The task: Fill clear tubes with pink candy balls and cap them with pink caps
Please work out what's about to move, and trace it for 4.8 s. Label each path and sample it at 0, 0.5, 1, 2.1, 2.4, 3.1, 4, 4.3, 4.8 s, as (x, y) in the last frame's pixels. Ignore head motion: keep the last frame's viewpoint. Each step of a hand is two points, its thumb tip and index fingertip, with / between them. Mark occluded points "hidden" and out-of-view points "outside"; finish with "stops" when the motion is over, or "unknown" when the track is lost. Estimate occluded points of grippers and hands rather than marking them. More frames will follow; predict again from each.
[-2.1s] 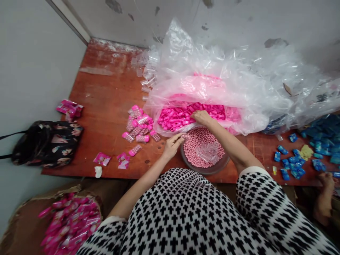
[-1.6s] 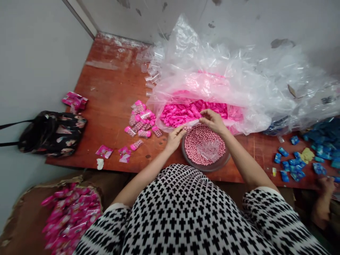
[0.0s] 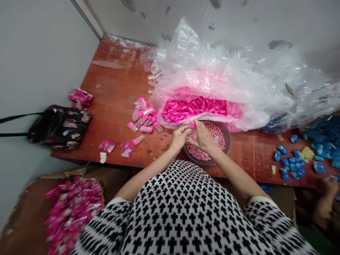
clear candy tube: (189, 131) (184, 131) (148, 113) hidden hidden hidden hidden hidden hidden
pink cap: (192, 125) (186, 125) (152, 109) hidden hidden hidden hidden hidden hidden
clear candy tube: hidden hidden hidden (186, 138) (197, 136) (199, 138) (188, 126) (188, 126) (191, 129)
pink cap: hidden hidden hidden hidden hidden hidden hidden (208, 102) (193, 125)
left hand: (192, 130)/(192, 127) (186, 129)/(186, 127) (158, 114)/(157, 109) (187, 139)/(188, 135) (196, 137)/(197, 133) (196, 141)/(198, 138) (189, 128)/(190, 125) (188, 127)/(189, 124) (191, 130)/(192, 128)
right hand: (187, 138)/(193, 119) (183, 138)/(187, 121) (212, 129)/(210, 127) (195, 139)/(193, 137) (198, 141)/(198, 135) (199, 143)/(198, 140) (204, 109)/(202, 108) (206, 105)/(206, 102) (196, 130)/(193, 126)

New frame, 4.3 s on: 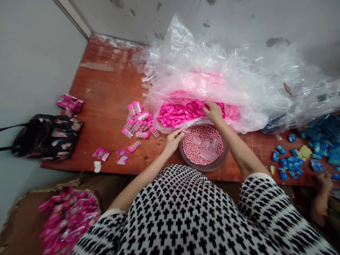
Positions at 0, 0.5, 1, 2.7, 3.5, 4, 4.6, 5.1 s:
clear candy tube: (185, 132) (188, 136) (188, 141) hidden hidden hidden hidden hidden
pink cap: (205, 106) (190, 131) (190, 137) hidden hidden hidden hidden hidden
clear candy tube: hidden hidden hidden (210, 142) (198, 139) (185, 140) (196, 138) (188, 141)
left hand: (185, 134)/(186, 129) (188, 137)/(189, 134) (190, 141)/(190, 144) unknown
right hand: (203, 109)/(203, 105) (193, 137)/(190, 133) (194, 141)/(192, 137) (211, 142)/(210, 140) (203, 138)/(200, 132) (195, 136)/(193, 136) (198, 141)/(198, 136) (203, 133)/(199, 133)

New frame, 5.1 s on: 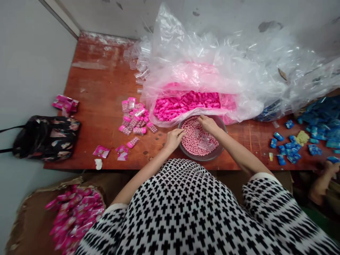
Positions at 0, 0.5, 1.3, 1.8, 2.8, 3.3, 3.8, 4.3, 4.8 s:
clear candy tube: (184, 132) (186, 131) (192, 134) (192, 129) (191, 130) (190, 134) (187, 133) (185, 132) (133, 108)
pink cap: hidden hidden hidden hidden (192, 125) (191, 130) (188, 129) (187, 126) (137, 103)
left hand: (185, 133)/(187, 131) (184, 134)/(185, 128) (192, 135)/(192, 131) (191, 131)/(193, 128) (193, 131)/(194, 129) (193, 136)/(190, 141) (188, 133)/(189, 131) (189, 131)/(188, 131) (141, 109)/(142, 106)
right hand: (199, 124)/(196, 124) (190, 133)/(188, 130) (194, 136)/(188, 130) (215, 103)/(213, 102) (196, 130)/(193, 127) (194, 136)/(193, 132) (189, 139)/(187, 124) (185, 137)/(186, 122) (202, 124)/(201, 120)

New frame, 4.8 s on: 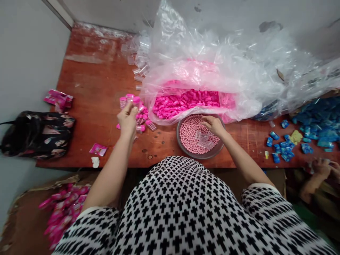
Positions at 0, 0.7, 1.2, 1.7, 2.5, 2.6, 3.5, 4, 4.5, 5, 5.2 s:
clear candy tube: hidden (192, 138) (183, 135) (193, 133) (187, 133) (187, 133) (187, 129) (183, 127) (185, 117) (189, 125) (188, 129)
pink cap: hidden hidden hidden hidden hidden hidden hidden hidden (196, 108) (193, 121) (190, 126)
left hand: (141, 107)/(142, 104) (193, 141)/(194, 138) (183, 137)/(184, 133) (193, 134)/(194, 131) (189, 137)/(189, 131) (189, 137)/(189, 132) (189, 133)/(190, 129) (185, 130)/(185, 127) (183, 119)/(184, 117) (188, 128)/(189, 123) (188, 129)/(189, 125)
right hand: (202, 123)/(201, 119) (203, 140)/(203, 136) (192, 135)/(190, 135) (194, 137)/(194, 130) (193, 133)/(192, 135) (195, 129)/(193, 130) (202, 123)/(201, 120) (193, 105)/(192, 105) (189, 115)/(194, 112) (196, 125)/(193, 117) (192, 129)/(189, 126)

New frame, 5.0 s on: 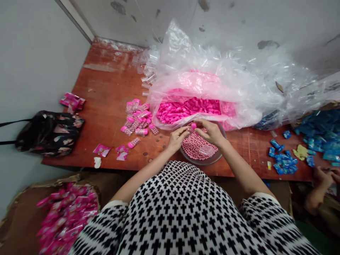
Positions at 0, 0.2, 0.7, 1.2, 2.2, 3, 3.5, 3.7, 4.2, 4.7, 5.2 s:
clear candy tube: (190, 130) (189, 133) (190, 137) (184, 132) (186, 135) hidden hidden hidden hidden hidden hidden
pink cap: (193, 125) (191, 131) (191, 135) (189, 129) (190, 131) hidden hidden hidden hidden hidden hidden
clear candy tube: hidden hidden hidden hidden hidden (211, 135) (200, 138) (197, 136) (189, 134) (182, 137) (196, 136)
left hand: (189, 132)/(190, 128) (189, 133)/(190, 130) (191, 139)/(193, 137) (185, 132)/(185, 126) (187, 133)/(190, 130) (185, 136)/(186, 132) (199, 139)/(200, 137) (195, 137)/(197, 137) (190, 135)/(188, 136) (182, 137)/(181, 137) (193, 138)/(195, 135)
right hand: (196, 129)/(193, 122) (193, 133)/(190, 130) (193, 139)/(192, 140) (200, 132)/(198, 126) (192, 125)/(184, 132) (211, 135)/(214, 132) (200, 140)/(200, 137) (198, 141)/(196, 137) (201, 136)/(197, 134) (192, 141)/(190, 139) (196, 141)/(196, 133)

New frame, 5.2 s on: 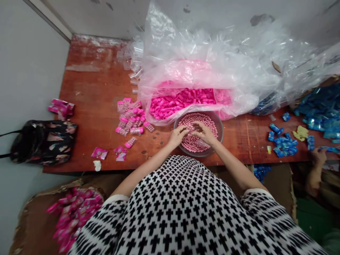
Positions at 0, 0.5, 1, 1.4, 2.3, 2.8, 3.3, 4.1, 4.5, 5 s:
clear candy tube: (191, 128) (184, 128) (183, 127) (183, 124) (188, 129) (183, 127) (181, 127) (121, 94) stops
pink cap: hidden hidden hidden (211, 93) (188, 124) (185, 123) (181, 121) (126, 93) stops
clear candy tube: hidden hidden hidden hidden hidden hidden hidden (205, 134) (195, 130) (182, 127)
left hand: (188, 131)/(190, 127) (184, 128)/(185, 126) (184, 125)/(184, 124) (184, 120)/(185, 119) (188, 130)/(189, 132) (181, 127)/(182, 124) (181, 126)/(181, 125) (178, 129)/(179, 126) (192, 132)/(194, 129) (182, 128)/(183, 126)
right hand: (192, 133)/(191, 125) (193, 134)/(191, 132) (210, 90)/(211, 92) (209, 94)/(210, 93) (191, 131)/(186, 123) (184, 132)/(184, 118) (180, 131)/(181, 117) (205, 134)/(205, 133) (194, 133)/(194, 128) (192, 129)/(192, 131)

